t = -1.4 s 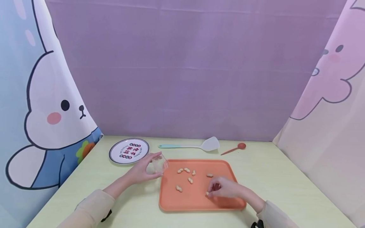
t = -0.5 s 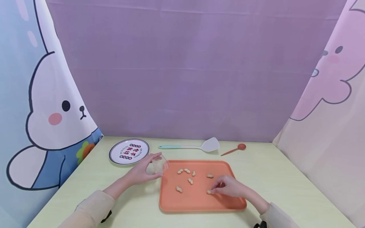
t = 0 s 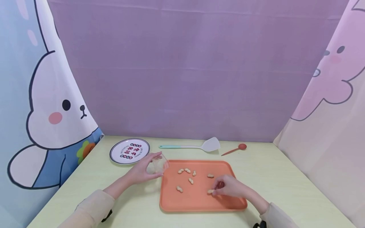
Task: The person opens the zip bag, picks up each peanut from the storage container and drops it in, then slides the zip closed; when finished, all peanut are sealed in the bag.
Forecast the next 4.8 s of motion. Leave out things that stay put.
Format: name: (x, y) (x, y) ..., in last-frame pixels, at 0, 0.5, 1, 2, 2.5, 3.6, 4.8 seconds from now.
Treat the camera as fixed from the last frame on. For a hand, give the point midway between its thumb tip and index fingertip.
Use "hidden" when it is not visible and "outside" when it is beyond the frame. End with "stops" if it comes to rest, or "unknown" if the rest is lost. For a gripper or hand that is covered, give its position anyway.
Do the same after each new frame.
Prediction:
peanut in shell: (211, 191) (202, 177) (178, 163) (171, 161) hidden hidden hidden
right hand: (212, 193) (202, 178) (178, 164) (172, 162) (194, 162) (209, 179) (212, 182)

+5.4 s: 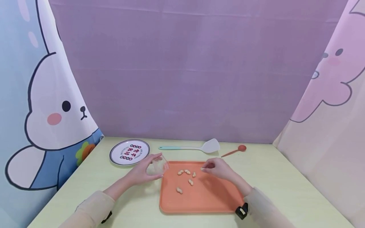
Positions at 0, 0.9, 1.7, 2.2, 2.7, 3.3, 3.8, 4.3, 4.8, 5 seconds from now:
peanut in shell: (204, 169) (169, 164) (167, 164) hidden hidden hidden hidden hidden hidden hidden
right hand: (201, 170) (169, 162) (168, 163) (181, 163) (191, 169) (194, 176) (195, 178) (193, 180) (195, 178) (195, 175)

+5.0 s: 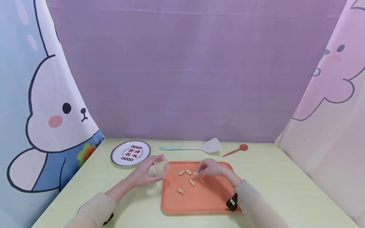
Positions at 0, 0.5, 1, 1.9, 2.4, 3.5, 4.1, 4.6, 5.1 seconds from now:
peanut in shell: (196, 174) (188, 165) (171, 162) (167, 164) hidden hidden hidden hidden hidden
right hand: (196, 175) (187, 166) (171, 163) (168, 164) (184, 168) (190, 186) (193, 189) (191, 190) (192, 184)

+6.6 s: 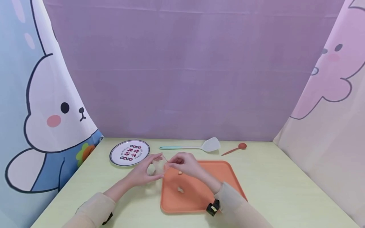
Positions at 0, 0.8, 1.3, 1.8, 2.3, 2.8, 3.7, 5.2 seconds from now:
peanut in shell: (180, 189) (180, 189) (179, 189) (180, 190) (179, 191) (182, 188) (169, 162) hidden
right hand: (167, 165) (180, 179) (179, 190) (180, 192) (178, 192) (181, 189) (169, 164) (179, 160)

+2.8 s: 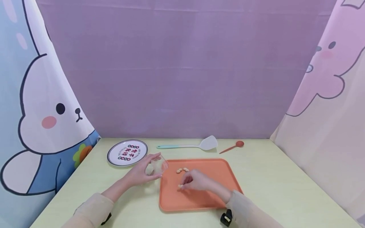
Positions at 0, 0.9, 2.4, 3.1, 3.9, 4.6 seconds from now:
peanut in shell: (181, 186) (167, 162) hidden hidden hidden hidden
right hand: (180, 188) (167, 163) (177, 158) (183, 168) (185, 171) (185, 172)

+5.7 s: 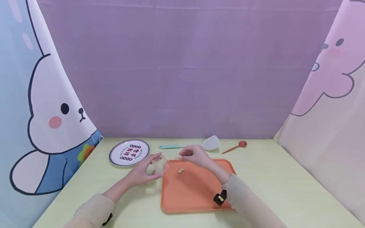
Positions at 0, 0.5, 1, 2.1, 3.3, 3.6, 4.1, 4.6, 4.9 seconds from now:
peanut in shell: (179, 158) (164, 162) hidden hidden hidden hidden hidden hidden hidden
peanut in shell: (181, 170) (181, 170) (181, 170) (181, 170) (181, 174) (182, 174) (184, 162) (177, 156) (168, 160)
right hand: (178, 158) (165, 163) (164, 163) (178, 166) (179, 174) (181, 176) (183, 164) (175, 158) (167, 161)

